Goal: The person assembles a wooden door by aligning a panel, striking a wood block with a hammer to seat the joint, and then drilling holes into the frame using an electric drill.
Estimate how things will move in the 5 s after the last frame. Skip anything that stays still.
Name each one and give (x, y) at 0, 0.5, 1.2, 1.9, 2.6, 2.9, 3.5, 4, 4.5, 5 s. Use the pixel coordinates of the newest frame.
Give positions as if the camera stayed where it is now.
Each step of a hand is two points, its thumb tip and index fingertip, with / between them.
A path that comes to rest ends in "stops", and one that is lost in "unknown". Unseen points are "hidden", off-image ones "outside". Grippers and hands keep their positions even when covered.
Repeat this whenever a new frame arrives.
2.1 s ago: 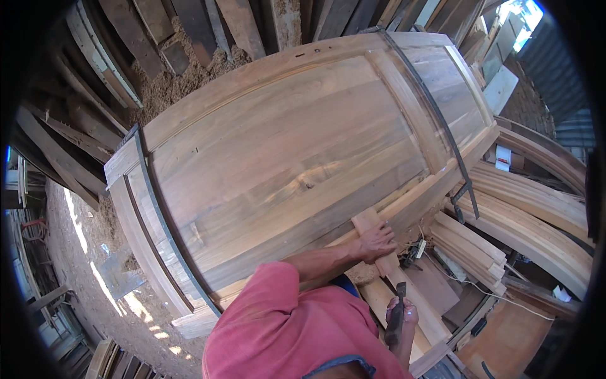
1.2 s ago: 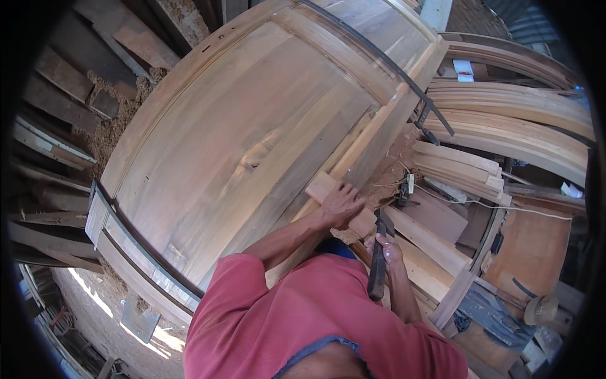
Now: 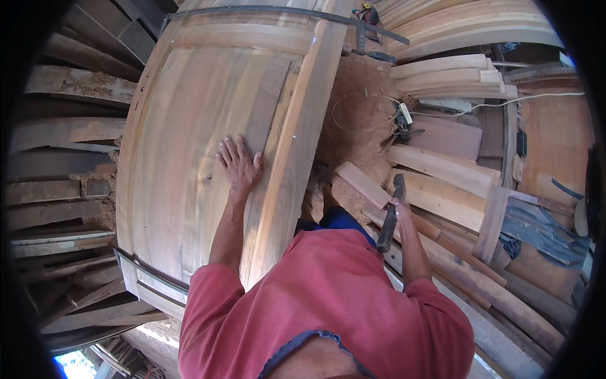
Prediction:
short wood block: (365, 186) hidden hidden hidden hidden hidden hidden (342, 179) stops
dark square-headed hammer: (391, 210) (409, 174) (367, 106) (375, 96) (363, 87) (337, 65) (239, 97) stops
long steel bar clamp: (294, 11) (294, 11) (294, 11) (294, 11) (294, 11) (294, 11) (294, 11) (294, 11) (311, 36) (312, 35)
left hand: (257, 153)/(237, 137) (263, 157)/(244, 140) (247, 151)/(226, 141) (176, 82)/(166, 84) (177, 85)/(168, 86) (179, 85)/(165, 85) (192, 108)/(176, 105) (316, 70)/(302, 50) (371, 72)/(369, 56) (367, 79)/(365, 73)
right hand: (391, 199)/(390, 203) (416, 160)/(414, 162) (357, 98)/(358, 107) (379, 95)/(383, 99) (369, 89)/(372, 94) (346, 77)/(348, 78) (324, 83)/(322, 74) (380, 77)/(379, 70) (373, 76)/(371, 74) (376, 84)/(374, 84)

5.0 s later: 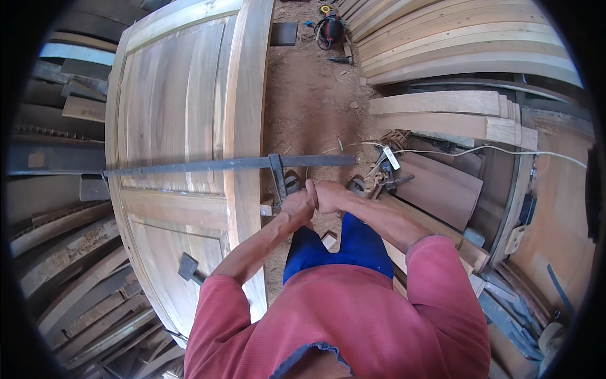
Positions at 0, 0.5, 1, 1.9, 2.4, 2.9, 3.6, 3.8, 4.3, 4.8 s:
teal corded electric drill: outside outside outside outside outside outside outside outside outside (276, 1)
long steel bar clamp: (232, 164) (163, 164) stops
left hand: (311, 199)/(309, 186) (319, 195)/(320, 172) (300, 154)/(287, 141) (328, 138)/(325, 146) (259, 23)/(237, 16) (248, 18)/(211, 9) (199, 12)/(184, 12) (196, 16)/(185, 13) outside/(184, 7) (200, 7)/(191, 6)
right hand: (321, 207)/(320, 202) (346, 199)/(350, 188) (386, 143)/(386, 135) (417, 74)/(416, 78) (408, 66)/(410, 67) (368, 25)/(369, 25) (320, 2)/(323, 4) (310, 7)/(313, 5) (301, 6)/outside (293, 6)/(295, 4)

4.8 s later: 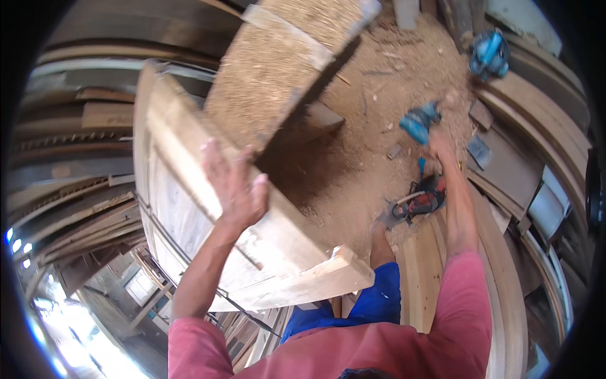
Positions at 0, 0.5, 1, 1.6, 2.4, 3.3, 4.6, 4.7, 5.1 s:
teal corded electric drill: (419, 123) (381, 286) (326, 370) (241, 342) (254, 337) (249, 365) outside outside (241, 377)
left hand: (259, 177)/(249, 147) (271, 161)/(241, 140) (299, 290)/(321, 281) (227, 332)/(228, 316) (238, 327)/(242, 321) (240, 355)/(240, 353) (242, 375)/(238, 367) stops
right hand: (428, 147)/(434, 143) (396, 294)/(402, 293) (342, 363)/(357, 357) (277, 357)/(267, 348) (253, 339)/(256, 332) (188, 310)/(191, 307) (217, 345)/(218, 340) (208, 356)/(209, 350) (260, 376)/(264, 370)

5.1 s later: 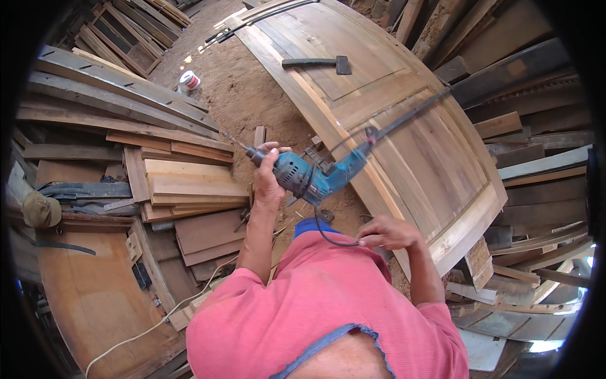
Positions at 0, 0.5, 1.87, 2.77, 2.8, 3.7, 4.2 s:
teal corded electric drill: (301, 177) (283, 176) (278, 209) (285, 146) (286, 146) (326, 106) (343, 78)
left hand: (276, 152)/(277, 144) (257, 152)/(254, 146) (262, 180)/(262, 170) (301, 130)/(305, 127) (303, 129)/(307, 126) (343, 105)/(352, 104) (359, 83)/(366, 84)
right hand: (361, 244)/(362, 243) (437, 222)/(432, 231) (426, 207)/(421, 210) (277, 164)/(300, 157) (276, 162)/(299, 158) (307, 161)/(322, 168) (240, 211)/(242, 218)

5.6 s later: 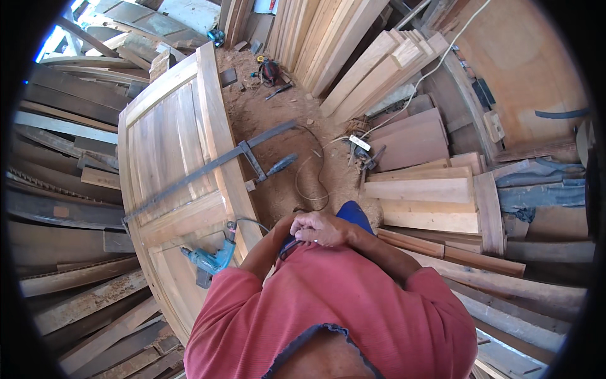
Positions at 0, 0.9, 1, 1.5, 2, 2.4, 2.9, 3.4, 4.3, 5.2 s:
white power strip: (360, 143) (360, 143) (360, 143) (360, 143) (360, 143) (360, 143) (353, 143) (352, 155) (322, 173) (322, 176)
left hand: (309, 223)/(310, 216) (293, 244)/(294, 244) (310, 223)/(310, 222) (363, 173)/(362, 173) (335, 218)/(332, 210) (323, 239)/(317, 238) (317, 236)/(311, 235) (319, 233)/(312, 232) (315, 166)/(326, 166) (305, 164)/(323, 162)
right hand: (298, 235)/(295, 235) (440, 84)/(431, 82) (438, 98)/(430, 96) (368, 176)/(346, 174) (347, 149)/(346, 150) (362, 145)/(367, 143) (358, 149)/(360, 140) (346, 154)/(355, 143) (362, 167)/(350, 157) (338, 180)/(342, 178)

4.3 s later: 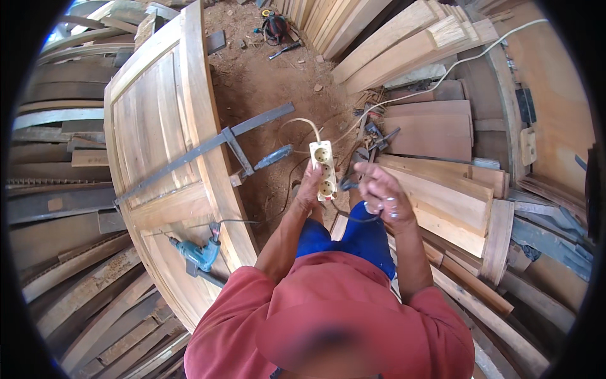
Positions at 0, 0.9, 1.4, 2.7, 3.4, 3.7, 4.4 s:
dark square-headed hammer: (203, 275) (203, 275) (203, 275) (203, 275) (232, 295) (225, 301) (225, 301)
white power strip: (323, 171) (321, 180) (320, 182) (306, 164) hidden hidden hidden
left hand: (315, 162)/(329, 159) (301, 165)/(325, 162) (300, 169)/(322, 163) (209, 268)/(199, 278) (247, 291)/(236, 299) (225, 273)/(223, 271) (283, 158)/(286, 146)
right hand: (370, 186)/(359, 166) (338, 201)/(343, 197) (322, 197)/(331, 193) (282, 190)/(280, 178) (236, 232)/(215, 223) (283, 159)/(272, 144) (297, 163)/(292, 158)

